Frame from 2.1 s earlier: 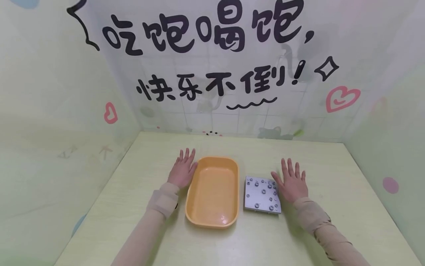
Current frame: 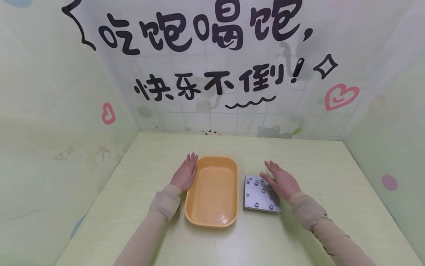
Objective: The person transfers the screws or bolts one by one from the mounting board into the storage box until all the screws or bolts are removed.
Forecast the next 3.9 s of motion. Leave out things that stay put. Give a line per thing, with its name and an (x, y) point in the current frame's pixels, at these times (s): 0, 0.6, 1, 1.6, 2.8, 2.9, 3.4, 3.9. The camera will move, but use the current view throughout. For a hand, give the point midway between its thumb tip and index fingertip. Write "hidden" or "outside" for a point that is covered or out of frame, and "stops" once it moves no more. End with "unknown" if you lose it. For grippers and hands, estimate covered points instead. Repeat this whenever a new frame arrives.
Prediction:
right hand: (257, 168) (249, 174) (246, 175) (244, 178) (244, 178) (244, 178) (245, 176) (242, 170)

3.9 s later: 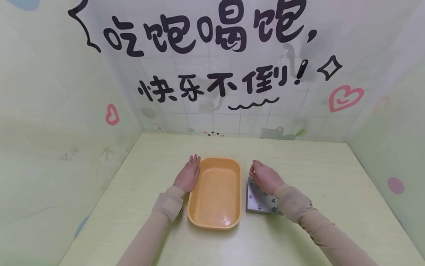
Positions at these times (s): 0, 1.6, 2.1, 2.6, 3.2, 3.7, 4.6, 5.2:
slim metal screw: (250, 177) (216, 191) (217, 195) stops
right hand: (245, 172) (240, 208) (210, 189) unknown

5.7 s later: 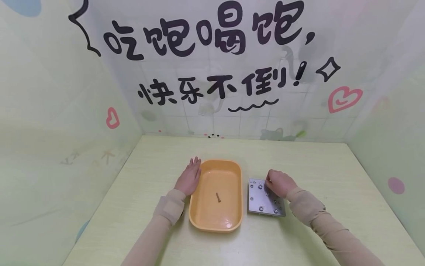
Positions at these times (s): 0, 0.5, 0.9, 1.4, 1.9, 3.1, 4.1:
slim metal screw: (267, 182) (266, 180) (263, 176) (254, 171) (240, 172) (215, 188) (219, 173)
right hand: (261, 182) (261, 177) (258, 171) (249, 167) (235, 167) (211, 182) (216, 181)

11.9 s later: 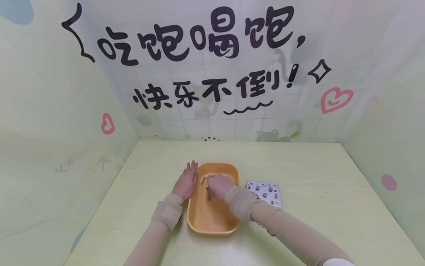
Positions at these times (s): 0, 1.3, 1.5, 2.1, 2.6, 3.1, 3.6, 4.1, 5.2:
slim metal screw: (209, 195) (200, 194) stops
right hand: (204, 187) (226, 173) (235, 174) (245, 181) (243, 187) (243, 187) (244, 185) (245, 179) unknown

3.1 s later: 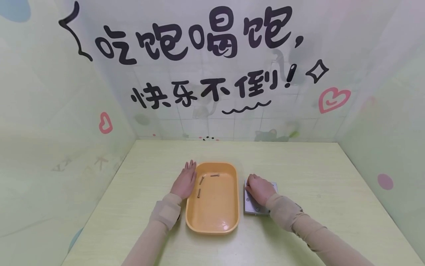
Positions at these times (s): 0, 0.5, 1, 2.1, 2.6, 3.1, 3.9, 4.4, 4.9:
short dark metal bolt: (247, 186) (247, 185) (248, 183) hidden (218, 181) (212, 184) (211, 193) stops

